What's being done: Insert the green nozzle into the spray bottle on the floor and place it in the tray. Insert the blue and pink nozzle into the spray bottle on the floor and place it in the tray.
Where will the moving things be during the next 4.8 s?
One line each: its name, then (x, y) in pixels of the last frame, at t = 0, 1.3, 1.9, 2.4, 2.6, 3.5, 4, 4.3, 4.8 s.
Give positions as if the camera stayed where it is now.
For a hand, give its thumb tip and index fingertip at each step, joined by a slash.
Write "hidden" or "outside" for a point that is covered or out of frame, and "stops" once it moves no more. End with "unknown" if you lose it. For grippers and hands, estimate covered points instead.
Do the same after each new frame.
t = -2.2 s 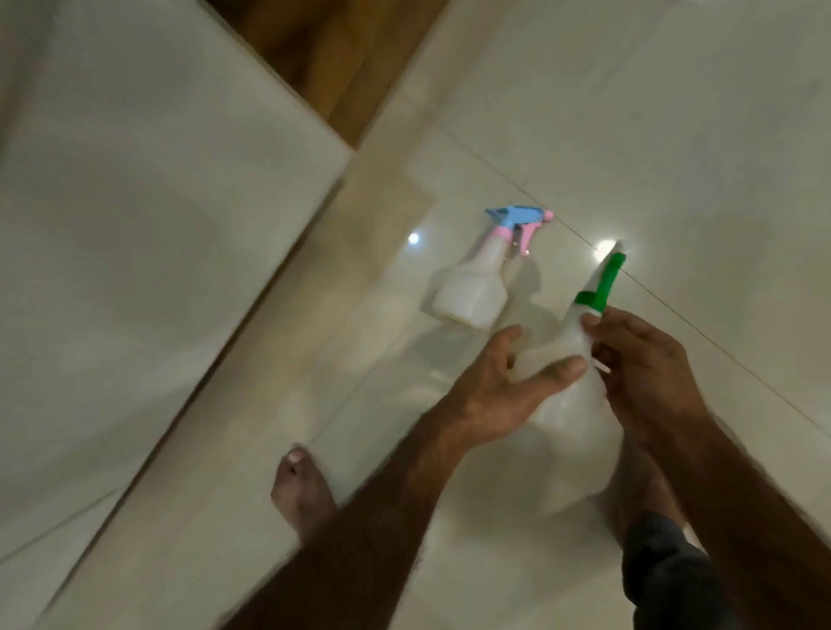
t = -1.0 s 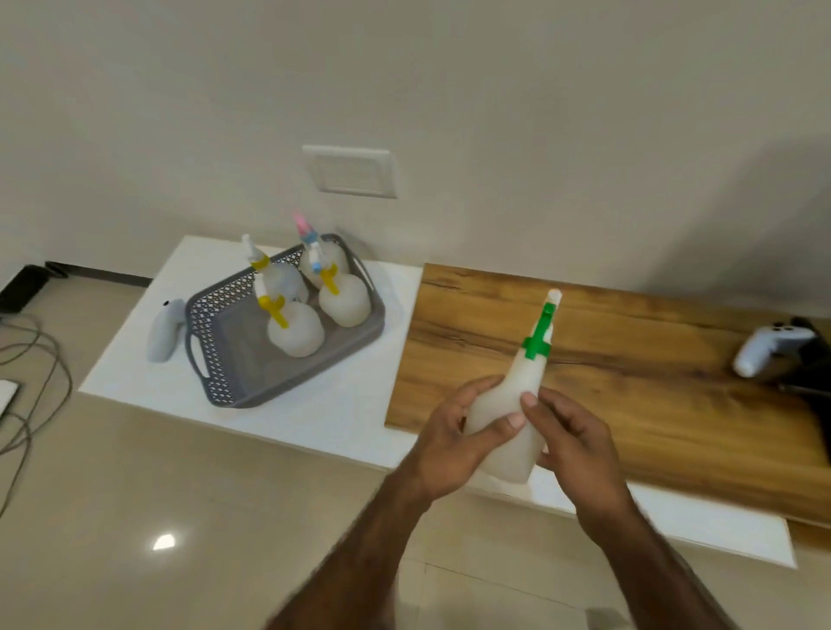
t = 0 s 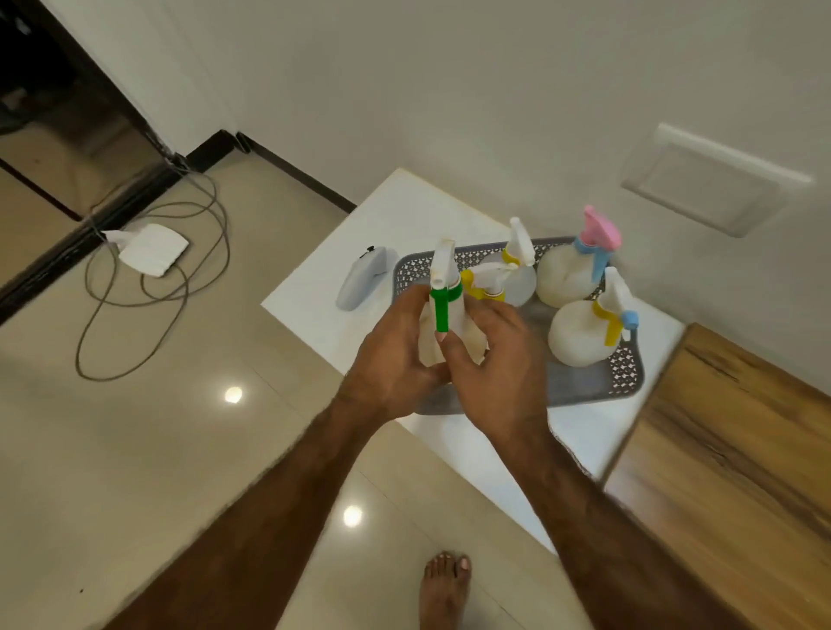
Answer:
spray bottle with green and white nozzle: (449, 322) (417, 286) (444, 281) (442, 279) stops
spray bottle with yellow-tipped white nozzle: (488, 291) (496, 358) (495, 354) (506, 344) stops
left hand: (469, 359)/(450, 291) (449, 312)/(406, 261) (471, 304)/(426, 267) (461, 304)/(423, 264) (462, 306)/(423, 264) (537, 490)/(525, 466) outside outside outside
right hand: (448, 330)/(459, 293) (496, 371)/(499, 334) (471, 353)/(521, 337) (506, 357)/(495, 328) (508, 360)/(496, 332) (640, 506)/(641, 463) outside outside outside

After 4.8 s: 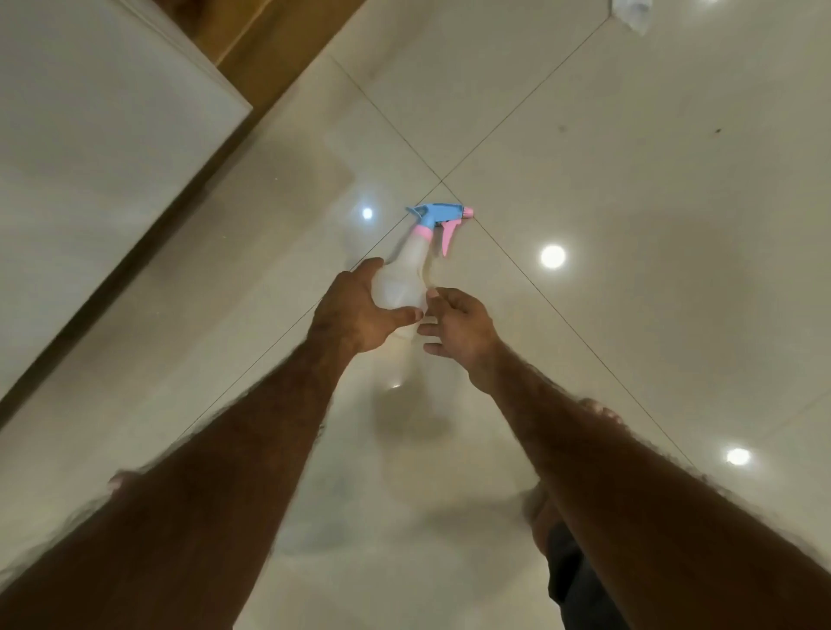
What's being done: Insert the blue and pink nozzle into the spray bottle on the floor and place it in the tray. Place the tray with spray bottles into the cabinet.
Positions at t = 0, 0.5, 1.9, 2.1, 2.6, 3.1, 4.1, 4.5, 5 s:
spray bottle with blue nozzle and pink trigger: (406, 273) (350, 220) hidden hidden outside outside outside outside outside
left hand: (419, 311)/(380, 266) (369, 272)/(322, 183) unknown
right hand: (430, 291)/(424, 299) (370, 205)/(369, 189) unknown

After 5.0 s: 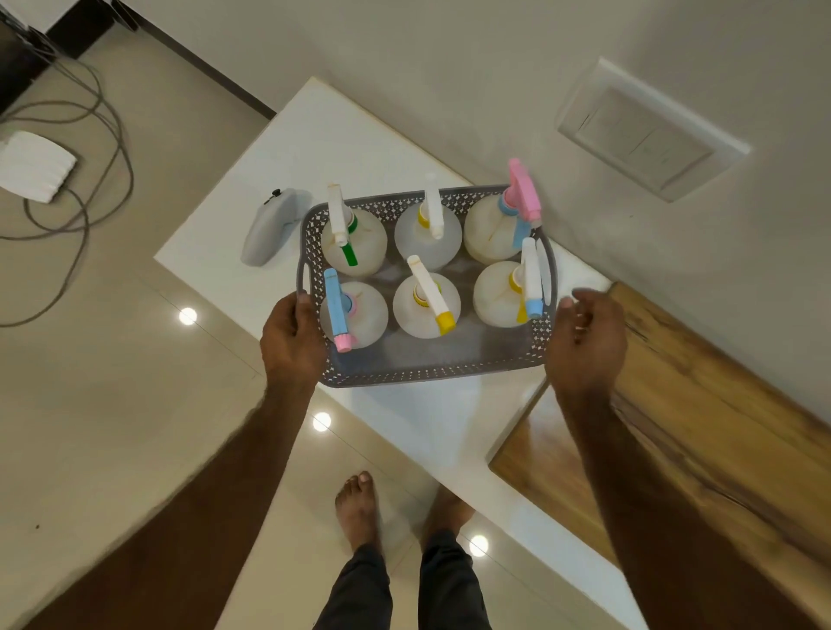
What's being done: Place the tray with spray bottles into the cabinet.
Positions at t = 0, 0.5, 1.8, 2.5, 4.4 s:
spray bottle with green and white nozzle: (352, 238) (351, 240) (560, 585) outside (820, 609)
spray bottle with blue nozzle and pink trigger: (351, 313) (352, 313) outside outside (780, 618)
spray bottle with yellow-tipped white nozzle: (427, 303) (427, 304) outside outside (812, 628)
gray perforated plastic tray: (427, 287) (425, 289) outside outside (780, 578)
left hand: (304, 299)/(315, 305) (307, 298)/(322, 304) outside outside unknown
right hand: (570, 302)/(571, 299) (554, 270)/(537, 275) outside outside outside

